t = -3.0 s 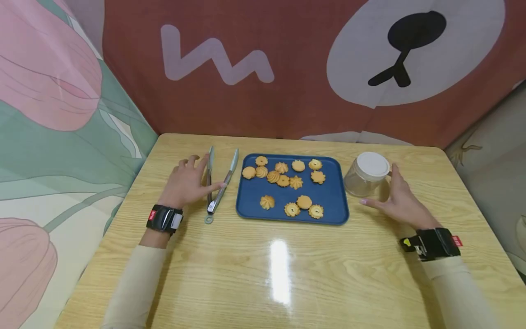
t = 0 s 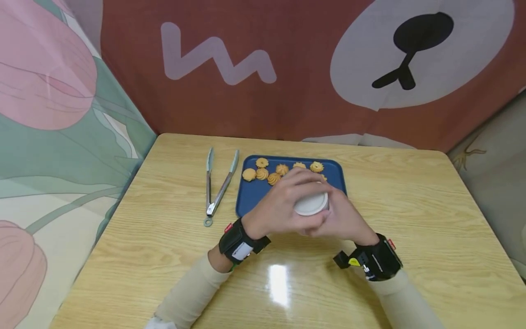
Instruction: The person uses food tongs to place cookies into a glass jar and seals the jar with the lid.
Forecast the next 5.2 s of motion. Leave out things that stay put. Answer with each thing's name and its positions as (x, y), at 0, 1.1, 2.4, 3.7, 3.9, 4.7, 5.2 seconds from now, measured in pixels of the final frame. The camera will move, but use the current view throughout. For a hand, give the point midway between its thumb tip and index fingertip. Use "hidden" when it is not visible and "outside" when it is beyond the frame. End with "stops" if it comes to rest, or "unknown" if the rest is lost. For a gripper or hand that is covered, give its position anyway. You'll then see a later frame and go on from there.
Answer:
clear glass jar: (312, 214) (316, 206) (313, 201) (312, 202) (313, 200) (348, 178) (362, 175)
round white jar lid: (311, 201) (312, 197) (307, 193) (297, 191) (293, 188) (305, 231) (311, 255)
left hand: (331, 204) (334, 198) (328, 194) (311, 190) (309, 186) (309, 237) (320, 258)
right hand: (304, 207) (307, 199) (304, 194) (305, 202) (308, 202) (343, 180) (361, 171)

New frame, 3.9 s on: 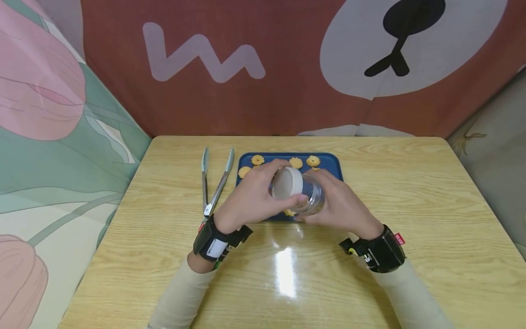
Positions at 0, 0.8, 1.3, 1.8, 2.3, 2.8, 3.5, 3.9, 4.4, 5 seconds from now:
clear glass jar: (307, 196) (342, 172) (357, 168) (364, 169) stops
round white jar lid: (287, 185) (301, 227) (311, 251) (311, 250) (311, 248) (311, 247) stops
metal tongs with light blue tips: (213, 185) (213, 185) (213, 185) (213, 185) (213, 185) (213, 185) (213, 182) (212, 183) (212, 182) (205, 157)
left hand: (301, 183) (304, 234) (318, 253) (319, 253) (319, 251) (321, 248) (223, 171) (216, 183) (220, 193) (209, 159)
right hand: (302, 198) (337, 174) (356, 163) (364, 164) (367, 166) stops

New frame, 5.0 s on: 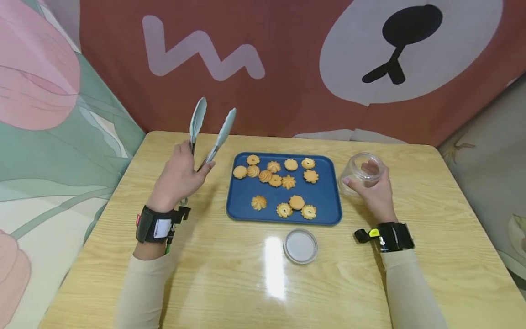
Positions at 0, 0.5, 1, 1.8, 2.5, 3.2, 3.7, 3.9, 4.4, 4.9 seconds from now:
metal tongs with light blue tips: (201, 154) (207, 171) (211, 183) (215, 184) (216, 185) (218, 186) (225, 185) (229, 184) (247, 180) (267, 178)
round golden cookie: (240, 172) (240, 172) (240, 172) (240, 172) (240, 173) (243, 173) (251, 172) (256, 172) (275, 168) (295, 167)
left hand: (205, 157) (210, 170) (216, 183) (221, 187) (222, 187) (225, 189) (231, 187) (236, 187) (255, 181) (276, 179)

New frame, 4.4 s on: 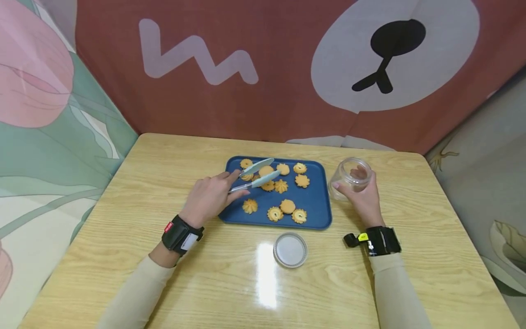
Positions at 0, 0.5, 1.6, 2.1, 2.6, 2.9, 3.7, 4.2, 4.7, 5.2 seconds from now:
metal tongs with light blue tips: (238, 182) (258, 180) (309, 167) (322, 167) (325, 167) (322, 168) (291, 166) (281, 176) (279, 182) (280, 185)
round golden cookie: (266, 171) (286, 171) (340, 161) (355, 163) hidden hidden (342, 183) stops
left hand: (247, 184) (267, 182) (317, 169) (333, 168) (333, 168) (331, 169) (300, 165) (287, 176) (284, 183) (285, 188)

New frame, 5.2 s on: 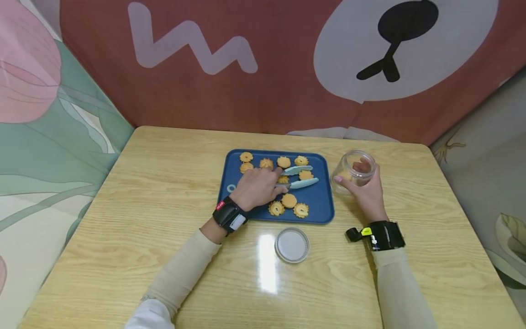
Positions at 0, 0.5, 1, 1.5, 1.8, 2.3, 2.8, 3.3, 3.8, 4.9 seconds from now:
metal tongs with light blue tips: (281, 180) (281, 180) (280, 177) (285, 173) (288, 173) (296, 170) (316, 159) (329, 160) (332, 160) (322, 159)
flower-shaped golden cookie: (306, 175) (305, 176) (304, 172) (312, 166) (316, 165) (327, 162) (352, 152) (362, 156) (364, 156) hidden
left hand: (286, 183) (286, 182) (284, 180) (290, 176) (295, 174) (304, 170) (325, 160) (336, 160) (339, 161) (331, 158)

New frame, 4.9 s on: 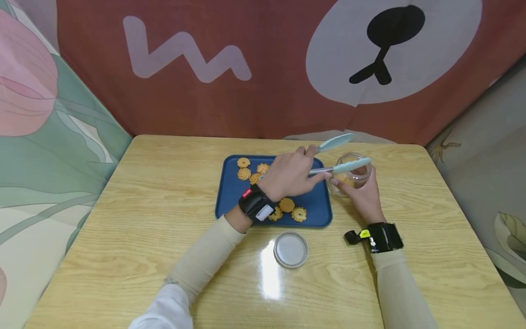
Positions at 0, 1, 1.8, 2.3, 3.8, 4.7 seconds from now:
metal tongs with light blue tips: (317, 162) (275, 162) (260, 173) (257, 172) (263, 166) (303, 159)
scalloped golden cookie: (280, 166) (280, 166) (280, 166) (280, 166) (290, 152) (338, 147)
left hand: (325, 161) (283, 163) (268, 176) (262, 176) (275, 165) (313, 161)

